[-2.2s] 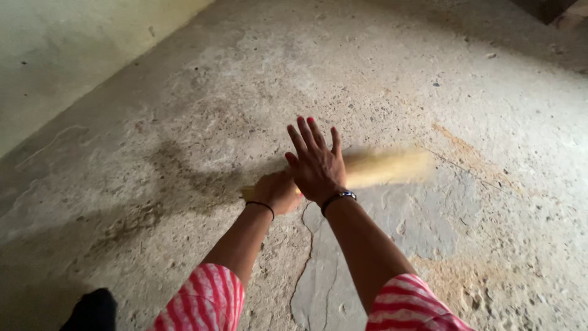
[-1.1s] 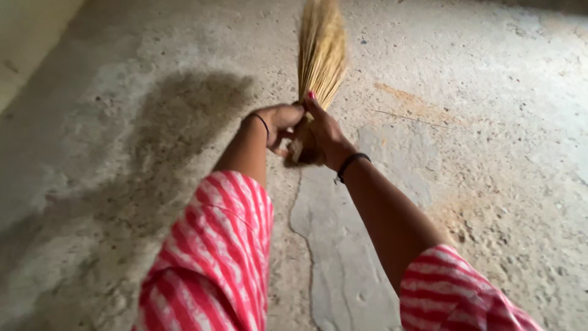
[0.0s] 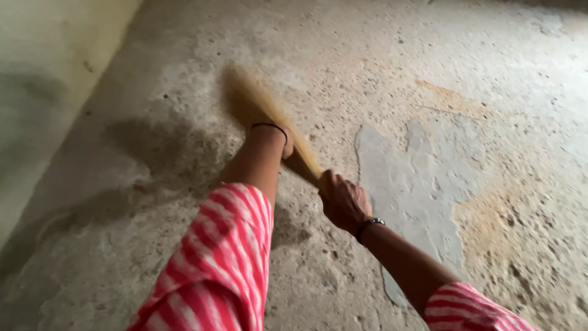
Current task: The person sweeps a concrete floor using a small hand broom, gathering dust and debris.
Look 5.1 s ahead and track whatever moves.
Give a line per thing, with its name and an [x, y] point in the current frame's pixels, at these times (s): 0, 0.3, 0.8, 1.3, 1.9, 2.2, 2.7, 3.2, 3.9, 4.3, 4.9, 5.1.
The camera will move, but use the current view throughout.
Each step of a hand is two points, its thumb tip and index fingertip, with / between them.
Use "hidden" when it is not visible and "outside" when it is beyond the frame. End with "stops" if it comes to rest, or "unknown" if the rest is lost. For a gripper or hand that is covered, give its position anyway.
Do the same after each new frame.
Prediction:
straw hand broom: [280, 133] [310, 151] [327, 169] [342, 169] [376, 138] [278, 143] [309, 125] [315, 112] [322, 105] [330, 120] [391, 122] [404, 124]
left hand: [290, 154]/[287, 153] [283, 185]/[282, 182] [283, 205]/[278, 208] [283, 204]/[277, 208] [292, 183]/[287, 188] [311, 177]/[303, 186] [321, 144]/[316, 160] [335, 154]/[330, 146] [317, 166]/[282, 147] [315, 160]/[319, 165] [328, 156]/[330, 162] [342, 158]/[339, 166]
right hand: [323, 191]/[335, 179] [351, 198]/[354, 183] [362, 202]/[368, 191] [392, 191]/[386, 179] [381, 169]/[392, 163] [340, 189]/[343, 179] [303, 195]/[312, 183] [305, 177]/[310, 169] [309, 157]/[311, 155] [317, 144]/[313, 150] [356, 135]/[354, 142] [368, 129]/[368, 139]

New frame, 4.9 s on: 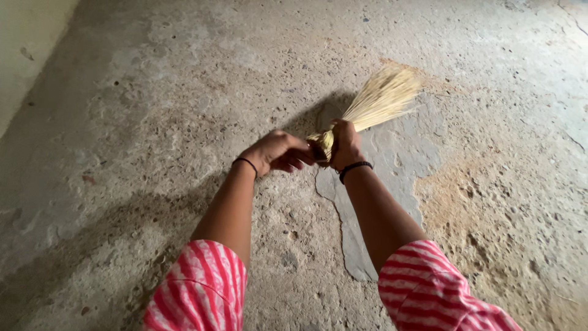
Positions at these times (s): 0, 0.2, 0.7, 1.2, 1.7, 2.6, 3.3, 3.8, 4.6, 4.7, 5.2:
straw hand broom: [367, 108] [380, 110] [381, 100] [391, 104] [386, 97] [349, 99] [361, 100] [315, 108] [243, 92] [155, 89] [124, 93]
left hand: [307, 146]/[310, 151] [322, 147]/[319, 155] [339, 146]/[334, 149] [345, 132]/[336, 145] [333, 147]/[328, 155] [292, 151]/[290, 152] [262, 147]/[252, 143] [241, 114]/[236, 99] [76, 169]/[77, 177] [65, 170]/[70, 174] [59, 176]/[64, 182]
right hand: [334, 122]/[332, 130] [345, 116]/[345, 126] [351, 107]/[345, 117] [358, 114]/[357, 117] [354, 116]/[360, 116] [318, 149]/[333, 139] [351, 147]/[365, 141] [291, 153]/[300, 156] [195, 128]/[199, 135] [136, 141]/[144, 150] [126, 131]/[128, 143]

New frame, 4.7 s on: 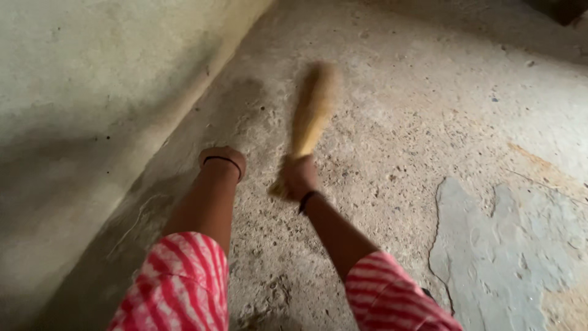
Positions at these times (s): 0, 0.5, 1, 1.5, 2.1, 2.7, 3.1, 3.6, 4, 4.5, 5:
straw hand broom: [308, 126] [278, 122] [305, 74] [293, 93] [342, 98] [312, 79] [280, 99] [375, 86] [438, 112] [396, 146] [405, 153]
left hand: [227, 173]/[227, 177] [221, 177]/[220, 182] [228, 130]/[224, 137] [257, 117]/[255, 117] [303, 120]/[297, 120] [332, 105]/[328, 113] [326, 123]/[313, 130] [386, 105]/[385, 113] [420, 129]/[418, 140] [393, 114]/[389, 110] [410, 120]/[407, 118]
right hand: [279, 163]/[280, 172] [269, 152]/[266, 162] [277, 82]/[282, 92] [310, 103]/[308, 109] [339, 114]/[338, 123] [320, 115]/[321, 117] [328, 131]/[329, 131] [404, 115]/[394, 138] [431, 129]/[410, 138] [405, 159]/[397, 165] [413, 161]/[410, 167]

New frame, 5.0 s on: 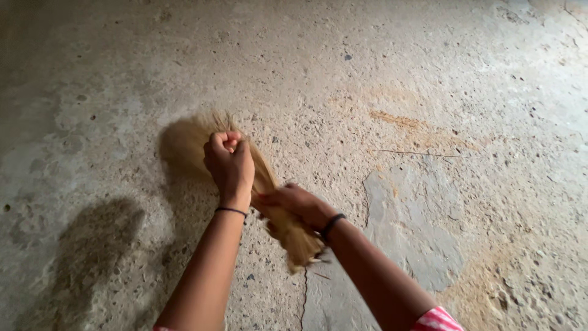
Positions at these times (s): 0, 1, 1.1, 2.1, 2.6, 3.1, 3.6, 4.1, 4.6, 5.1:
straw hand broom: [257, 182] [354, 151] [305, 175] [337, 163] [341, 159] [332, 178] [345, 188] [292, 149] [209, 73] [185, 153]
left hand: [238, 143]/[234, 139] [281, 160]/[276, 156] [282, 160]/[277, 156] [279, 175]/[278, 172] [320, 181]/[322, 195] [334, 203]/[319, 210] [281, 200]/[278, 210] [281, 173]/[263, 165] [175, 123]/[164, 104] [165, 181]/[158, 143]
right hand: [268, 194]/[272, 196] [337, 165]/[339, 167] [322, 189]/[320, 195] [326, 188]/[330, 184] [334, 175]/[332, 181] [322, 158]/[312, 156] [318, 164]/[308, 158] [308, 169]/[298, 156] [254, 138]/[248, 127] [190, 180]/[171, 133]

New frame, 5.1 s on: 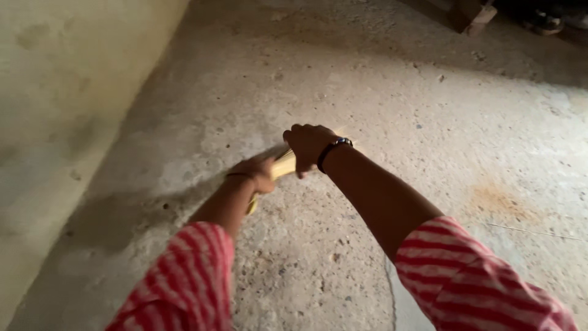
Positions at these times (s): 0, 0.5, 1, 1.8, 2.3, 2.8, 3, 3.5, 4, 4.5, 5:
straw hand broom: [287, 164] [275, 76] [225, 54] [210, 88] [158, 108] [312, 104] [197, 94] [348, 128] [204, 123] [294, 84] [314, 110]
left hand: [271, 181]/[268, 155] [298, 129]/[286, 121] [261, 99]/[259, 102] [243, 138]/[232, 136] [206, 136]/[197, 138] [280, 121]/[276, 114] [207, 120]/[185, 118] [304, 142]/[298, 141] [235, 138]/[226, 142] [286, 116]/[272, 106] [292, 138]/[286, 120]
right hand: [299, 178]/[289, 146] [279, 140]/[291, 146] [248, 140]/[244, 133] [266, 146]/[260, 131] [271, 133]/[271, 126] [259, 98]/[257, 90] [268, 102]/[271, 91] [272, 111]/[271, 100] [288, 105]/[292, 93] [311, 99]/[311, 78] [307, 121]/[298, 107]

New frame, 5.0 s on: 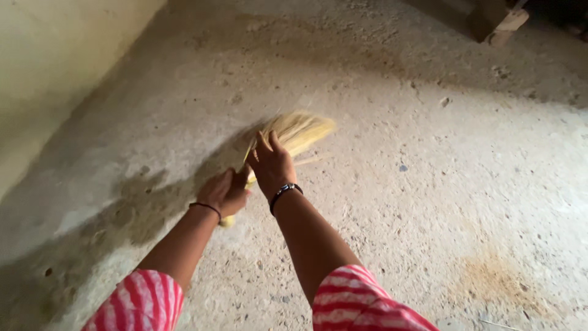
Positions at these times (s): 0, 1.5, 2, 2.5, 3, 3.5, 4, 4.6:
straw hand broom: [276, 152] [328, 97] [313, 144] [244, 106] [239, 109] [233, 96] [130, 88] [118, 130]
left hand: [242, 191]/[238, 165] [297, 111]/[303, 94] [300, 170]/[303, 166] [236, 144]/[234, 143] [217, 139]/[210, 138] [246, 124]/[240, 121] [102, 100]/[101, 103] [106, 163]/[106, 155]
right hand: [260, 170]/[251, 151] [356, 135]/[333, 123] [326, 152]/[317, 166] [241, 141]/[258, 131] [245, 141]/[257, 130] [244, 146]/[261, 128] [151, 147]/[164, 142] [138, 137]/[143, 133]

